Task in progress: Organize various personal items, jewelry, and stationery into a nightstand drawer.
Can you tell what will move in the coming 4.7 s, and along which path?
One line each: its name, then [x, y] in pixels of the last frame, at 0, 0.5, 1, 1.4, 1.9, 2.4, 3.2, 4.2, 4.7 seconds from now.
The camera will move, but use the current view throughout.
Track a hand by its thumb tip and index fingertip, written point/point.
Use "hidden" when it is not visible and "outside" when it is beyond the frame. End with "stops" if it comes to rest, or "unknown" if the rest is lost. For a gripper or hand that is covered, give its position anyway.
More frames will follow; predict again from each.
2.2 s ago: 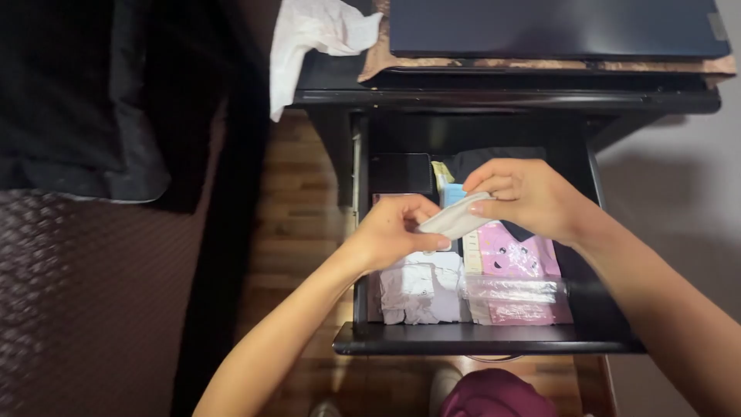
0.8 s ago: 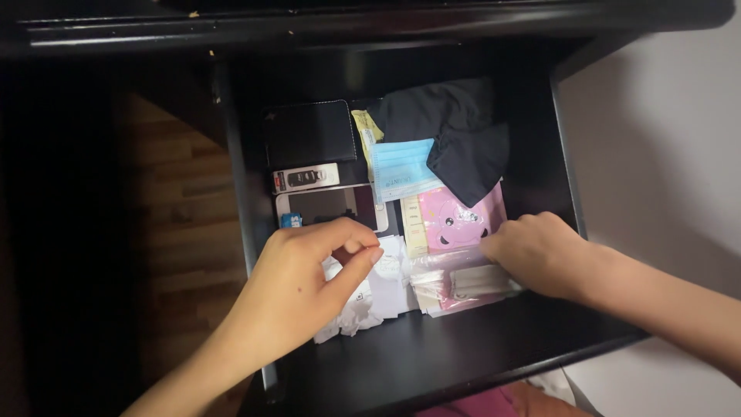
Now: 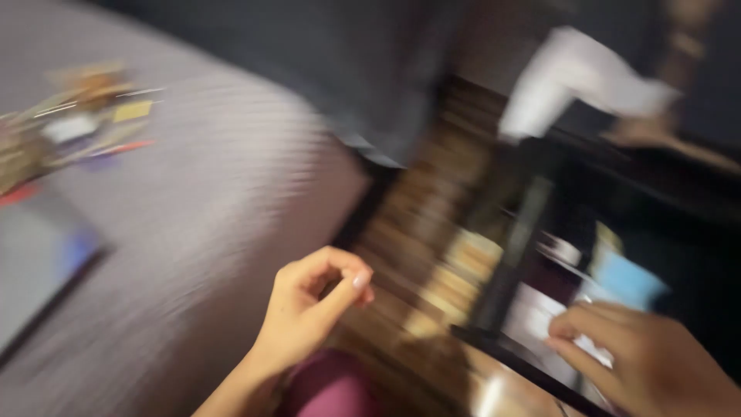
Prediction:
gray TOPTEC spiral notebook: [29, 261] [29, 261] [86, 328] [165, 387] [425, 288] [553, 220] [649, 221] outside [611, 237]
left hand: [362, 277]/[364, 279] outside outside outside [364, 337]/[341, 242] [505, 258]/[518, 176] [490, 219]/[526, 182] [557, 228]/[559, 212] [590, 199]/[574, 167]
right hand: [563, 352]/[565, 340] [336, 330]/[340, 314] [112, 281]/[143, 277] [193, 339]/[211, 326] [502, 315]/[494, 296] [620, 256]/[610, 211] [721, 265]/[713, 251] outside [701, 332]/outside

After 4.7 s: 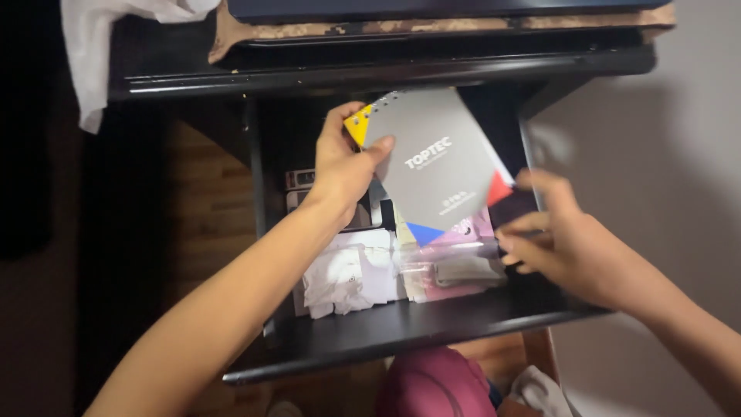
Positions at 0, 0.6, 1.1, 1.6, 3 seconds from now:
gray TOPTEC spiral notebook: [431, 164] [414, 156] [451, 212] [464, 210] hidden
small folded light gray cloth: [467, 271] [454, 285] [639, 216] [488, 261] hidden
clear plastic pouch: [428, 264] [422, 282] [612, 223] [446, 260] hidden
left hand: [392, 141]/[369, 108] [380, 131]/[370, 108] [416, 178]/[409, 140] [435, 207]/[420, 147] unknown
right hand: [512, 234]/[534, 173] [467, 300]/[443, 266] [586, 271]/[552, 229] [506, 275]/[472, 230] outside

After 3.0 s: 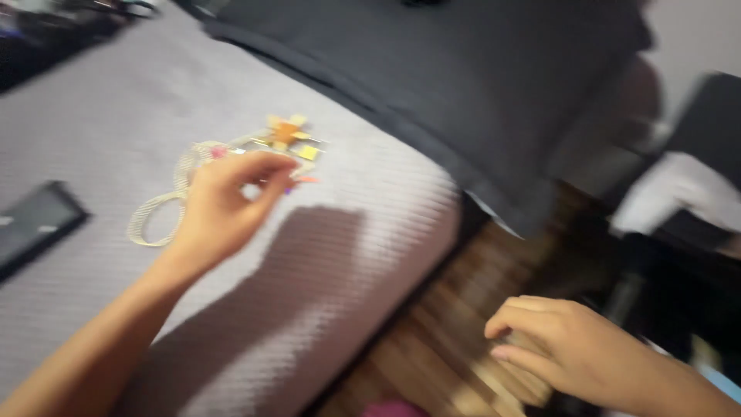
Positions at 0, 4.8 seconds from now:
right hand: [495, 356]/[495, 339] [637, 398]/[656, 395]

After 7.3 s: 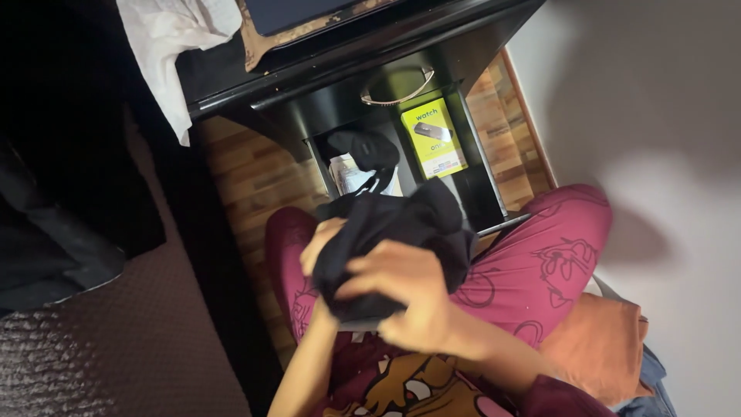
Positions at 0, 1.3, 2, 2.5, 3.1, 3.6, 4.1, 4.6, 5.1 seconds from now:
black garment with straps: [388, 243] [268, 257] [285, 213] [286, 208] [278, 206] stops
stack of packaged face masks and papers: [361, 177] [361, 177] [361, 177] [378, 199] [369, 201] [395, 205] [393, 201] [394, 199] [388, 203]
left hand: [379, 251]/[360, 220] [252, 270]/[233, 266] [244, 263]/[247, 246] [288, 253]/[258, 251] [371, 213]/[369, 199] [396, 157]/[380, 141] [394, 163]/[384, 148] [396, 172]/[380, 148] [409, 174]/[394, 149]
right hand: [370, 311]/[348, 287] [298, 207]/[302, 172] [383, 193]/[382, 185] [402, 192]/[421, 182] [396, 194]/[429, 171] [399, 212]/[423, 185] [398, 211]/[423, 183] [416, 183]/[427, 184] [449, 169]/[449, 179]

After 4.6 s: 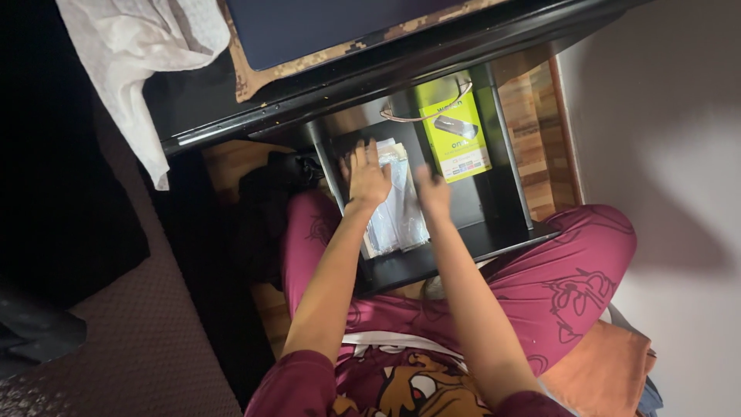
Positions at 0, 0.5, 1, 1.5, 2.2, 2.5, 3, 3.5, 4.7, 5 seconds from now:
stack of packaged face masks and papers: [389, 200] [382, 204] [365, 198] [365, 198] [374, 197] [377, 192] [388, 192] [372, 170] [384, 213] [387, 219]
lime green onn box: [455, 137] [447, 141] [444, 147] [427, 151] [447, 139] [442, 134] [426, 145] stops
left hand: [389, 168]/[372, 143] [404, 171]/[387, 144] [433, 164]/[421, 147] [399, 146]/[419, 153] [418, 209]/[409, 176] [415, 216]/[416, 182] [399, 197]/[383, 168] [380, 176]/[359, 158] [377, 175]/[369, 176] [382, 189]/[373, 173]
right hand: [410, 180]/[421, 181] [444, 166]/[443, 175] [443, 169]/[437, 171] [428, 190]/[453, 179] [450, 164]/[447, 169] [435, 164]/[484, 155] [407, 145]/[415, 130] [339, 143]/[344, 142] [354, 176]/[358, 159] [341, 189]/[344, 171]

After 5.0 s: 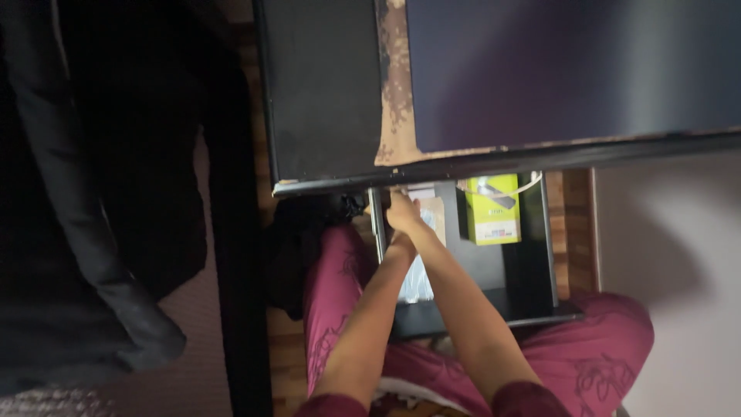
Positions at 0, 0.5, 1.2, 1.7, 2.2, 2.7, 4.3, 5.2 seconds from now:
black garment with straps: [296, 237] [296, 237] [296, 237] [305, 241] [288, 271] [262, 312] outside [502, 350]
stack of packaged face masks and papers: [419, 243] [417, 240] [372, 311] stops
white wet wipe: hidden [378, 235] [242, 168] [284, 144] stops
left hand: [416, 209]/[409, 192] [420, 209]/[409, 190] [341, 281]/[335, 271] [311, 269]/[266, 265] [270, 321]/[264, 312] [244, 371]/[241, 356] outside [451, 360]/[461, 358]
right hand: [378, 204]/[383, 186] [395, 241]/[382, 218] [274, 241]/[267, 195] [389, 266]/[386, 252] [386, 305]/[382, 298] [300, 358]/[302, 278] [560, 318]/[554, 303] [594, 289]/[587, 298]

